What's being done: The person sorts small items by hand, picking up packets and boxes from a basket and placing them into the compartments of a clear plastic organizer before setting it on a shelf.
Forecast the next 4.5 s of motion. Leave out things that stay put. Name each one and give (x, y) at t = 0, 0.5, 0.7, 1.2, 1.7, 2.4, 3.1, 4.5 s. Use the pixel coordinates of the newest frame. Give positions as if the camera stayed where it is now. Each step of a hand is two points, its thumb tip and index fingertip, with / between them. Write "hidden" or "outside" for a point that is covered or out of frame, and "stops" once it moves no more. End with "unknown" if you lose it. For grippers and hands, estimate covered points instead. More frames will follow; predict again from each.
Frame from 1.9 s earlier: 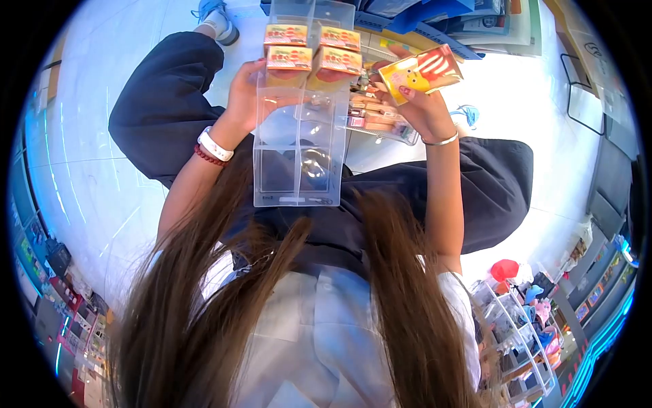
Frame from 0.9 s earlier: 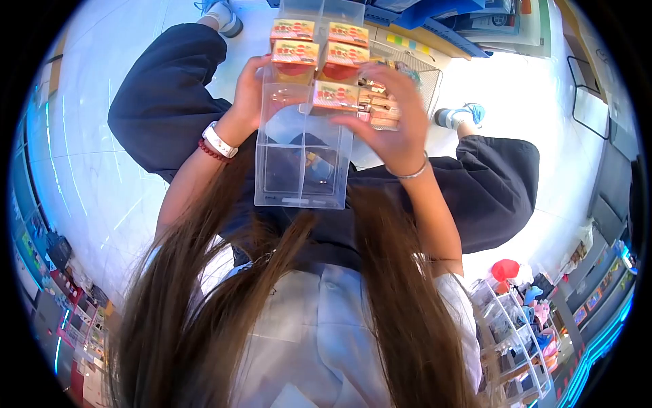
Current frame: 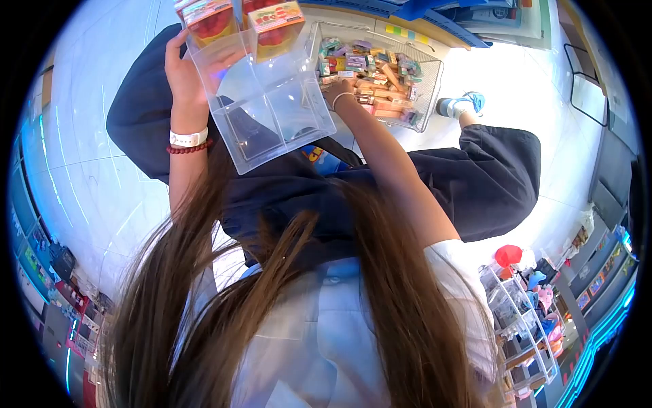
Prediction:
clear plastic organizer: (259, 66) (261, 68) (267, 73) (281, 72) (303, 80) (297, 83) (281, 82) (287, 77)
yellow and red box: (276, 28) (284, 31) (292, 40) (306, 43) (332, 52) (324, 55) (297, 53) (307, 52)
yellow and red box: hidden hidden hidden (377, 67) (364, 79) (327, 86) (301, 84) (310, 82)
left hand: (184, 30)/(218, 16) (188, 32)/(223, 16) (193, 35)/(228, 20) (216, 36)/(250, 27) (247, 33)/(280, 28) (241, 34)/(277, 29) (223, 35)/(261, 26) (227, 34)/(269, 23)
right hand: (328, 93)/(329, 89) (332, 95)/(330, 89) (346, 96)/(338, 85) (384, 83)/(369, 73) (356, 111)/(355, 79) (428, 40)/(430, 35) (360, 63)/(357, 52) (345, 59)/(349, 58)

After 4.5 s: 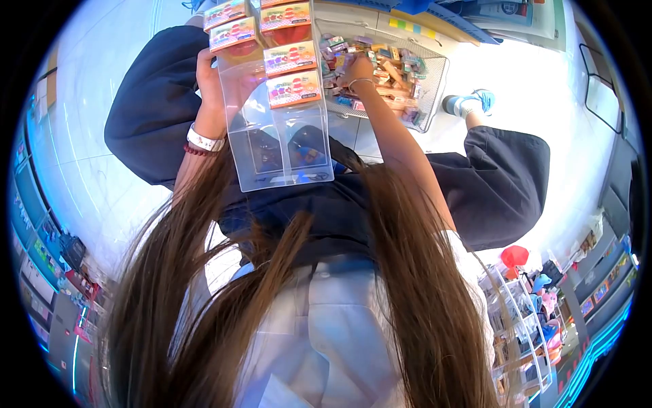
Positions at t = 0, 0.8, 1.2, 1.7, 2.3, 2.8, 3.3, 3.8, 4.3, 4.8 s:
clear plastic organizer: (270, 87) (273, 81) (272, 80) (271, 82) (289, 92) (292, 92) (292, 94) (293, 98) (259, 93) (259, 82)
yellow and red box: (290, 59) (292, 55) (292, 54) (289, 48) (322, 74) (328, 73) (333, 79) (340, 85) (272, 48) (272, 39)
yellow and red box: (294, 91) (296, 85) (296, 85) (294, 80) (324, 101) hidden hidden hidden (278, 77) (280, 66)
yellow and red box: hidden hidden hidden (367, 60) (438, 79) (260, 133) (252, 129) (246, 94) (221, 70) (221, 62)
left hand: (206, 48)/(247, 32) (209, 47)/(248, 32) (209, 47)/(250, 30) (208, 45)/(249, 27) (233, 45)/(269, 38) (235, 47)/(273, 41) (238, 48)/(278, 44) (236, 50)/(271, 45) (201, 51)/(226, 35) (195, 51)/(221, 34)
right hand: (345, 55)/(350, 54) (341, 58)/(362, 63) (325, 56)/(339, 61) (373, 74)/(370, 71) (365, 107)/(381, 65) (251, 139)/(257, 102) (275, 138)/(258, 107) (258, 104)/(247, 74) (385, 60)/(391, 63) (334, 80)/(329, 71)

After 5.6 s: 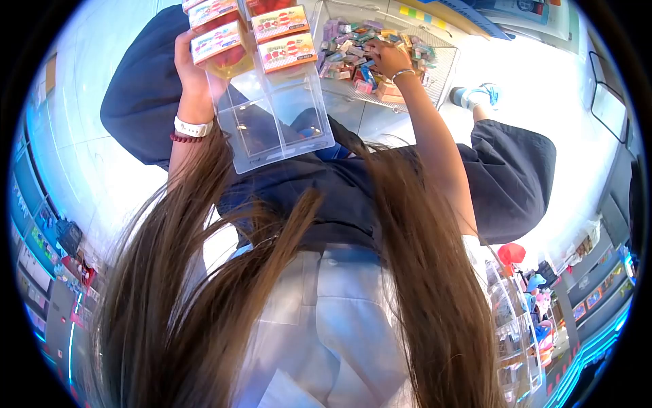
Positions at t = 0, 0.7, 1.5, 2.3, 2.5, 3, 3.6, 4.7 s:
clear plastic organizer: (260, 69) (265, 71) (273, 72) (279, 67) (285, 71) (283, 72) (277, 68) (264, 73)
yellow and red box: (280, 23) (287, 27) (300, 34) (310, 31) (320, 43) (327, 49) (309, 31) (286, 28)
yellow and red box: (287, 54) (294, 58) (306, 65) (313, 62) (294, 78) (303, 71) (314, 63) (291, 59)
yellow and red box: (220, 46) (227, 47) (237, 46) (247, 41) (261, 47) (264, 51) (245, 39) (224, 43)
yellow and red box: hidden hidden hidden (459, 57) (356, 107) (248, 107) (250, 73) (228, 75)
left hand: (186, 33)/(218, 14) (195, 30)/(227, 15) (201, 30)/(238, 14) (203, 28)/(238, 13) (215, 23)/(254, 14) (221, 28)/(255, 19) (208, 28)/(252, 18) (202, 34)/(214, 23)
right hand: (372, 53)/(370, 44) (365, 74)/(366, 60) (362, 72)/(366, 60) (462, 76)/(461, 49) (370, 136)/(382, 68) (260, 124)/(247, 87) (283, 81)/(285, 41) (399, 61)/(406, 52)

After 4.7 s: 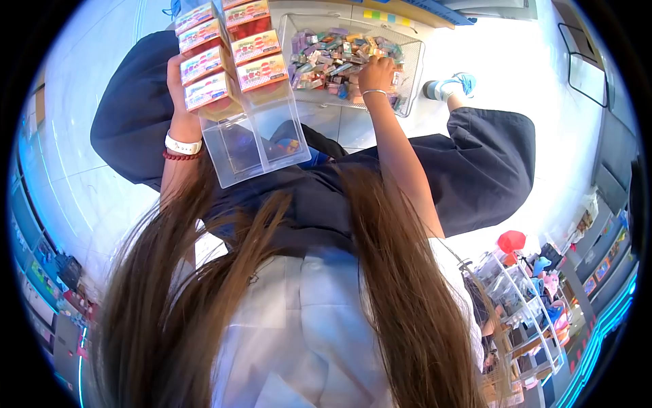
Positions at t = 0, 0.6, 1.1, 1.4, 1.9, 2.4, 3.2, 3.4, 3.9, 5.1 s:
yellow and red box: (256, 47) (262, 58) (269, 70) (274, 73) (275, 74) (275, 73) (270, 70) (270, 69) (259, 61) hidden
yellow and red box: (263, 74) (266, 85) (273, 98) (277, 102) (279, 102) (278, 101) (273, 99) (274, 98) (263, 88) hidden
yellow and red box: (203, 65) (209, 71) (214, 80) (220, 81) (220, 81) (221, 79) (216, 79) (216, 78) (209, 72) hidden
yellow and red box: (209, 94) (213, 99) (218, 108) (222, 110) (224, 110) (224, 109) (220, 108) (220, 106) (212, 101) hidden
bunch of long peach boxes: (357, 92) (357, 92) (357, 92) (357, 92) (357, 92) (359, 89) (362, 87) (359, 78) (374, 76) (371, 68)
left hand: (184, 58)/(193, 48) (184, 60)/(203, 48) (195, 58)/(215, 46) (206, 61)/(215, 46) (189, 59)/(219, 47) (205, 58)/(218, 46) (202, 76)/(204, 49) (198, 62)/(212, 47) (196, 63)/(200, 56) unknown
right hand: (367, 65)/(373, 56) (368, 48)/(367, 39) (365, 54)/(362, 43) (363, 54)/(360, 46) (361, 65)/(359, 51) (340, 71)/(329, 59) (358, 89)/(353, 75) (364, 92)/(357, 82) (339, 82)/(340, 74) (377, 49)/(384, 46)

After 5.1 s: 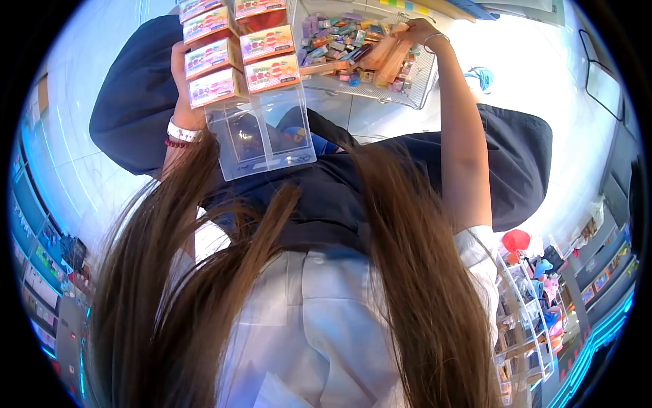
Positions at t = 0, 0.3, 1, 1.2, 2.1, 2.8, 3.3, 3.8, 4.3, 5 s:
yellow and red box: hidden hidden (276, 49) (275, 51) (275, 52) (274, 48) (275, 48) (291, 68) (294, 94) (293, 95)
yellow and red box: hidden hidden (280, 79) (279, 82) (279, 82) (279, 78) (280, 78) (292, 99) (292, 127) (290, 129)
yellow and red box: hidden hidden (216, 61) (215, 63) (215, 63) (214, 61) (215, 61) (229, 73) (233, 92) (233, 92)
yellow and red box: hidden hidden (221, 91) (219, 93) (218, 94) (220, 91) (221, 90) (233, 105) (233, 126) (232, 133)
yellow and red box: hidden hidden hidden hidden hidden hidden hidden (349, 51) (386, 35) (402, 33)
bunch of long peach boxes: (387, 56) (380, 46) (369, 34) stops
right hand: (394, 36)/(402, 33) (388, 21)/(403, 33) (325, 58)/(329, 53) (319, 61)/(325, 57) (320, 55)/(329, 58) (331, 60)/(340, 62) (325, 58)/(336, 60) (360, 52)/(360, 57) (366, 56)/(370, 32) (397, 33)/(385, 19)

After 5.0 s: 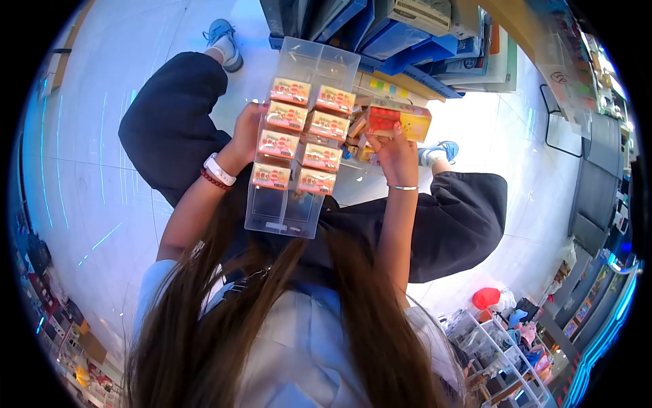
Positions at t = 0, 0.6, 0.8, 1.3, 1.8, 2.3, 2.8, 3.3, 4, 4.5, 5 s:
yellow and red box: (322, 157) (318, 136) (320, 146) (311, 154) (311, 153) (311, 152) (310, 151) (312, 152) (315, 155) (319, 155) (323, 156)
yellow and red box: (316, 182) (316, 160) (317, 168) (307, 179) (306, 177) (306, 176) (306, 174) (307, 174) (311, 178) (314, 178) (319, 178)
yellow and red box: (278, 145) (274, 127) (278, 137) (274, 143) (273, 142) (272, 142) (271, 142) (273, 143) (275, 146) (278, 145) (282, 145)
yellow and red box: (271, 176) (271, 155) (273, 164) (268, 170) (267, 168) (267, 167) (266, 164) (269, 166) (270, 173) (273, 173) (276, 173)
yellow and red box: (398, 122) (414, 136) (381, 133) (364, 138) (349, 151) (348, 151) (349, 150) (350, 151) (353, 147) stops
right hand: (396, 123)/(388, 112) (402, 136)/(412, 128) (372, 130)/(385, 122) (348, 136)/(367, 135) (337, 149)/(365, 139) (339, 147)/(365, 138) (340, 146)/(365, 137) stops

